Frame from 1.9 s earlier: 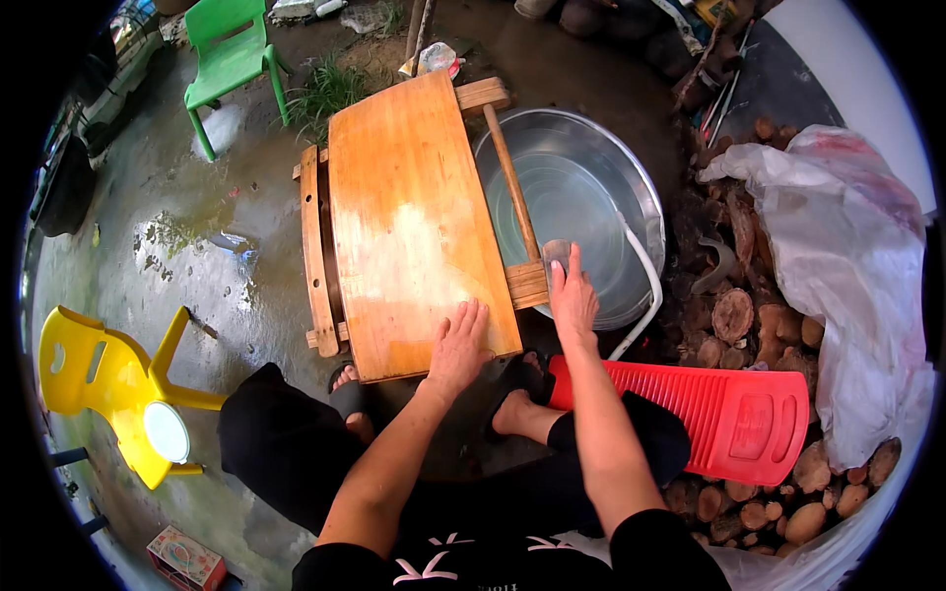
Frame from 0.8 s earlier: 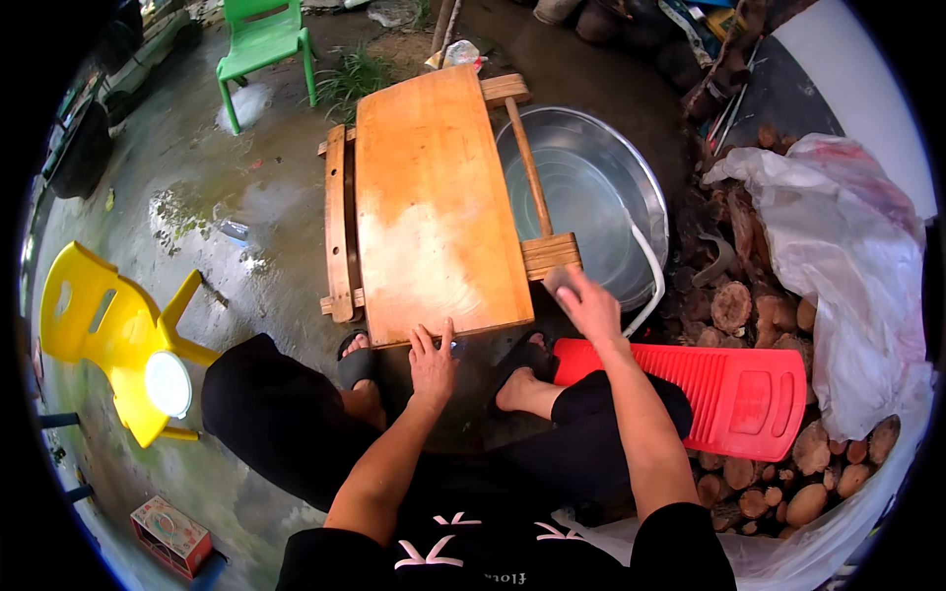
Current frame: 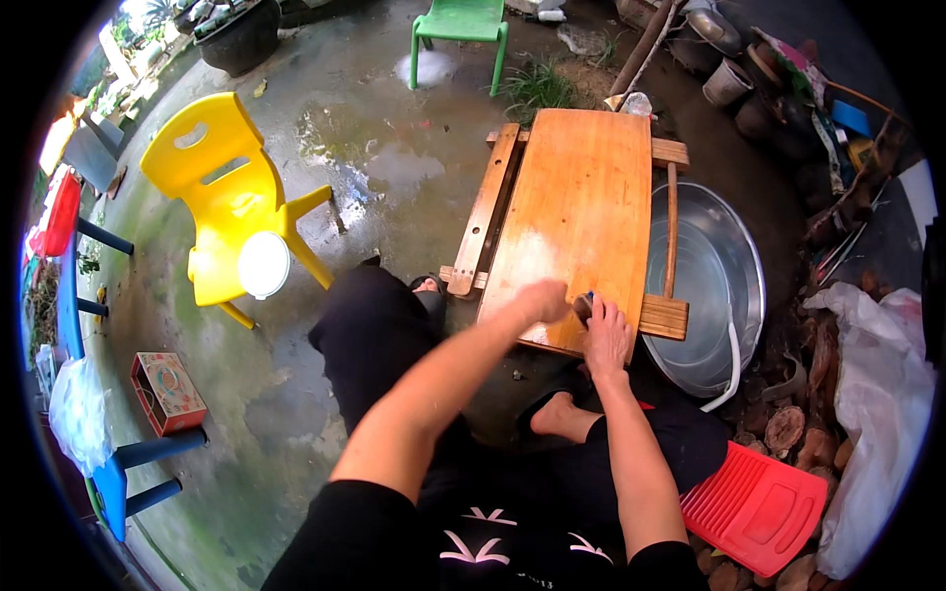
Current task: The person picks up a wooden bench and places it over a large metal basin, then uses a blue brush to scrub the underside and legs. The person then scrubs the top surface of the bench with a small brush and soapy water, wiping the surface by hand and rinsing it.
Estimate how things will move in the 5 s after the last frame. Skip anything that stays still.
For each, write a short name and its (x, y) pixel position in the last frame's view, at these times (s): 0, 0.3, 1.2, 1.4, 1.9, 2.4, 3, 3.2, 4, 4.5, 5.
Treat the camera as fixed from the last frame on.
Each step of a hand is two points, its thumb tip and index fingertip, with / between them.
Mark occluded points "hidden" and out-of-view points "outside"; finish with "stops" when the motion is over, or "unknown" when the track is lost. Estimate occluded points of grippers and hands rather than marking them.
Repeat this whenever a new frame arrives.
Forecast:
small wooden scrub brush with blue bristles: (585, 309) (536, 323) (477, 234) (457, 296) (464, 262) (468, 246) (495, 239) (507, 215) (507, 182) (504, 165) (500, 161)
left hand: (568, 308)/(558, 296) (503, 196)/(497, 192) (440, 285)/(462, 307) (430, 278)/(455, 301) (435, 285)/(459, 310) (446, 274)/(446, 267) (490, 256)/(492, 218) (495, 234)/(496, 204) (508, 184)/(500, 170) (504, 165)/(496, 156) (502, 161)/(497, 154)
right hand: (585, 325)/(600, 294) (537, 342)/(543, 299) (484, 248)/(470, 232) (471, 306)/(452, 292) (479, 270)/(465, 259) (484, 255)/(469, 246) (492, 255)/(493, 228) (542, 224)/(553, 199) (572, 214)/(585, 186) (569, 215)/(582, 186) unknown

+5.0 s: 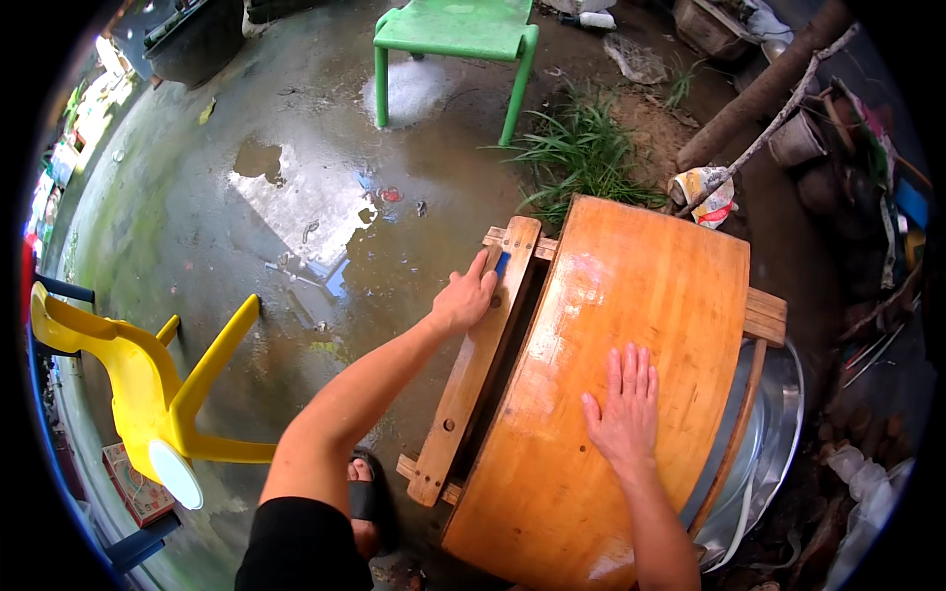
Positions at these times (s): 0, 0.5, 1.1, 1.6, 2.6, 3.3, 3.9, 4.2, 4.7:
small wooden scrub brush with blue bristles: (492, 263) (484, 270) (491, 310) (459, 352) (560, 209) (630, 244) (667, 289) (678, 211) (719, 234)
left hand: (495, 268)/(489, 246) (489, 288)/(482, 257) (492, 330)/(503, 296) (463, 380)/(462, 340) (569, 238)/(563, 202) (615, 255)/(620, 222) (658, 311)/(674, 282) (677, 242)/(681, 212) (720, 267)/(731, 237)

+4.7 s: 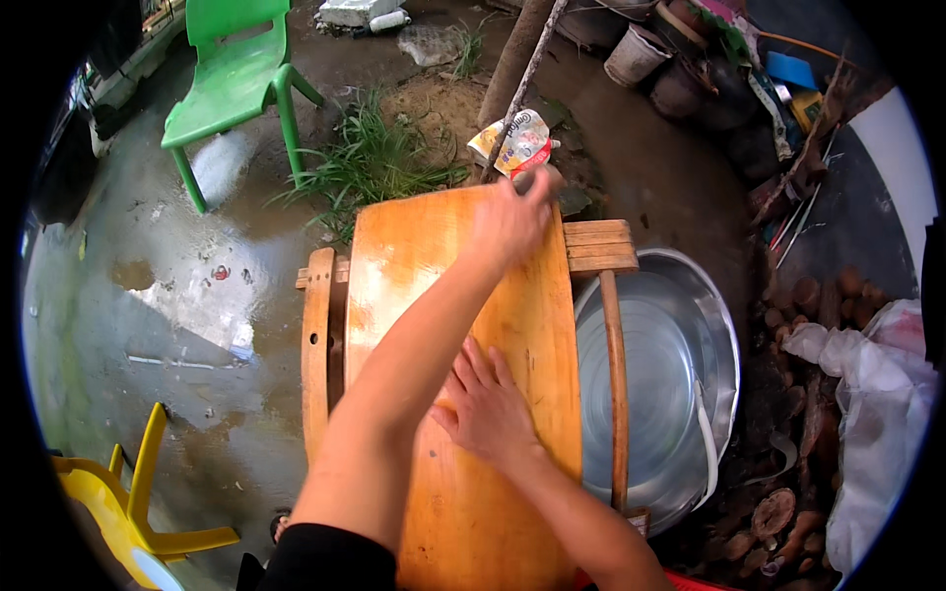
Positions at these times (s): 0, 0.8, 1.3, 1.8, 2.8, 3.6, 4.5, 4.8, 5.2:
small wooden scrub brush with blue bristles: (532, 183) (378, 429) (456, 522) (527, 513) (510, 431) (389, 545) (555, 560) (379, 548) (406, 499)
left hand: (546, 217)/(548, 181) (397, 449)/(378, 411) (465, 546)/(450, 517) (500, 563)/(480, 528) (425, 564)/(418, 542) (380, 558)/(368, 539) (392, 547)/(397, 541) (358, 547)/(376, 541) (377, 540)/(387, 533)
right hand: (434, 407)/(446, 358) (432, 517)/(426, 481) (501, 515)/(507, 487) (504, 535)/(546, 496) (527, 454)/(512, 419) (424, 544)/(386, 533) (570, 569)/(540, 564) (417, 551)/(380, 541) (424, 509)/(395, 492)

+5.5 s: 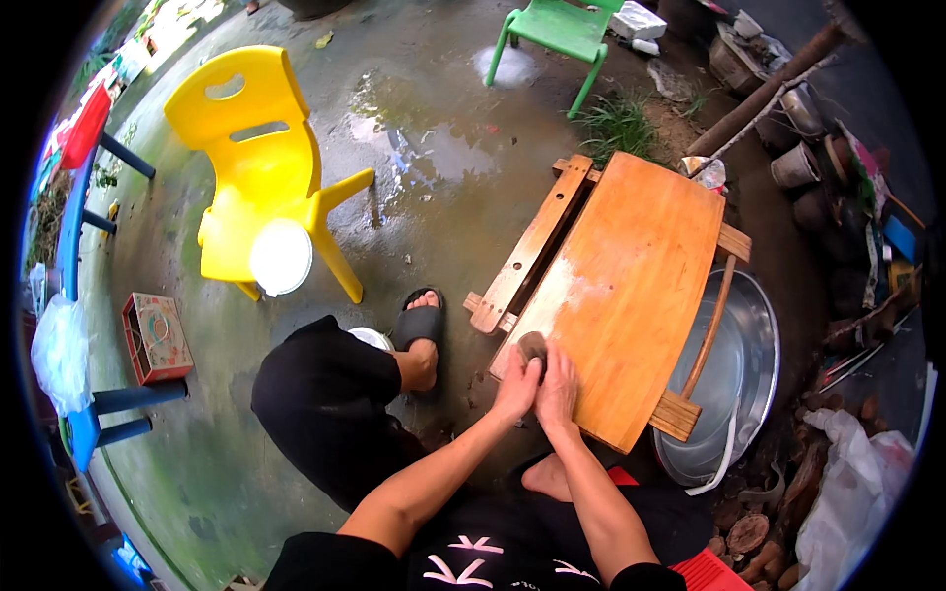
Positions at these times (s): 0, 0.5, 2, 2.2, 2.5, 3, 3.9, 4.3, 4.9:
small wooden scrub brush with blue bristles: (532, 350) (475, 316) (528, 307) (553, 255) (532, 294) (581, 199) (561, 187) (570, 168) (596, 166)
left hand: (537, 361)/(519, 348) (489, 327)/(461, 310) (536, 307)/(518, 295) (562, 256)/(549, 250) (547, 296)/(530, 280) (584, 201)/(576, 197) (565, 191)/(559, 176) (575, 178)/(573, 163) (591, 167)/(586, 162)
right hand: (532, 371)/(546, 343) (565, 360)/(581, 331) (563, 345)/(585, 315) (554, 348)/(575, 315) (585, 317)/(595, 286) (609, 286)/(627, 259) stops

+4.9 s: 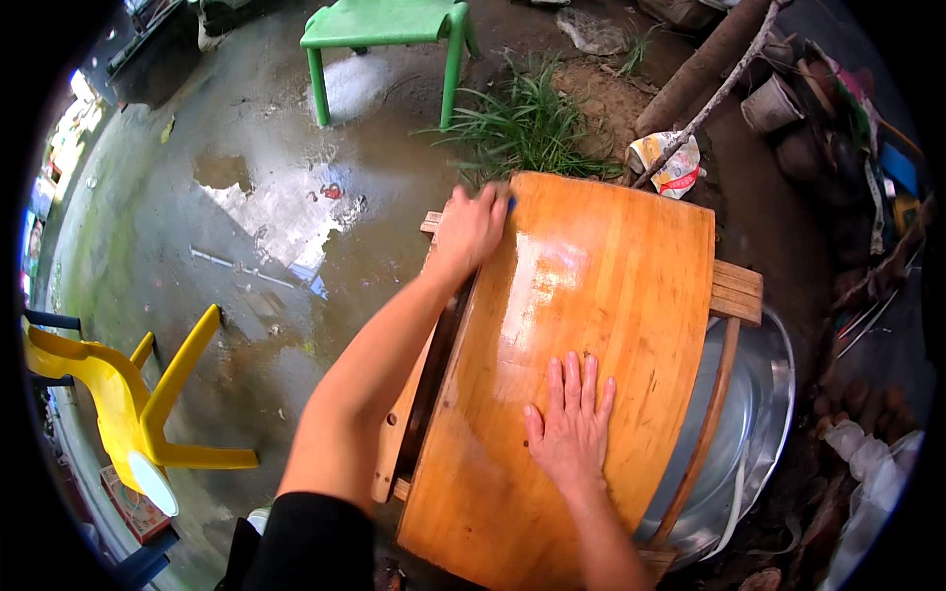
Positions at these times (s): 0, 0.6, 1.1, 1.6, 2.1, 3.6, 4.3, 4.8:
small wooden scrub brush with blue bristles: (498, 201) (482, 226) (441, 277) (436, 274) (452, 293) (606, 509) (603, 544) (596, 543)
left hand: (489, 206)/(482, 197) (488, 241)/(485, 215) (451, 279)/(442, 254) (431, 266)/(428, 250) (447, 309)/(457, 282) (597, 533)/(612, 507) (606, 556)/(625, 535) (594, 555)/(612, 532)

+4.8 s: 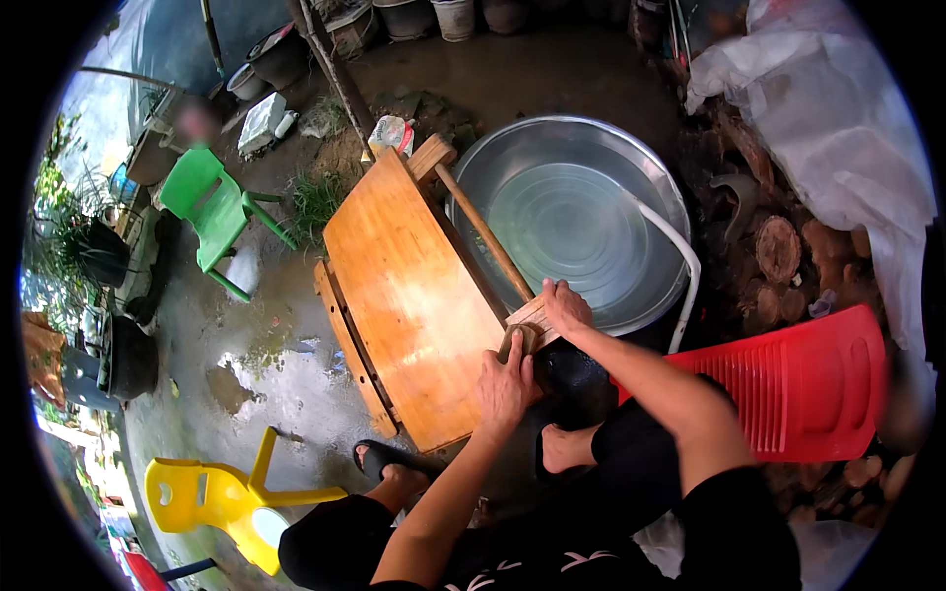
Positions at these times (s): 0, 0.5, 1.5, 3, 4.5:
small wooden scrub brush with blue bristles: (516, 344) (493, 320) (479, 339) (476, 237) (561, 235)
left hand: (529, 355)/(515, 328) (502, 334)/(487, 305) (486, 352)/(472, 323) (486, 254)/(481, 230) (453, 272)/(437, 252)
right hand: (549, 280)/(554, 297) (545, 279)/(538, 297) (552, 284)/(551, 281) (522, 276)/(519, 275) (558, 248)/(565, 219)

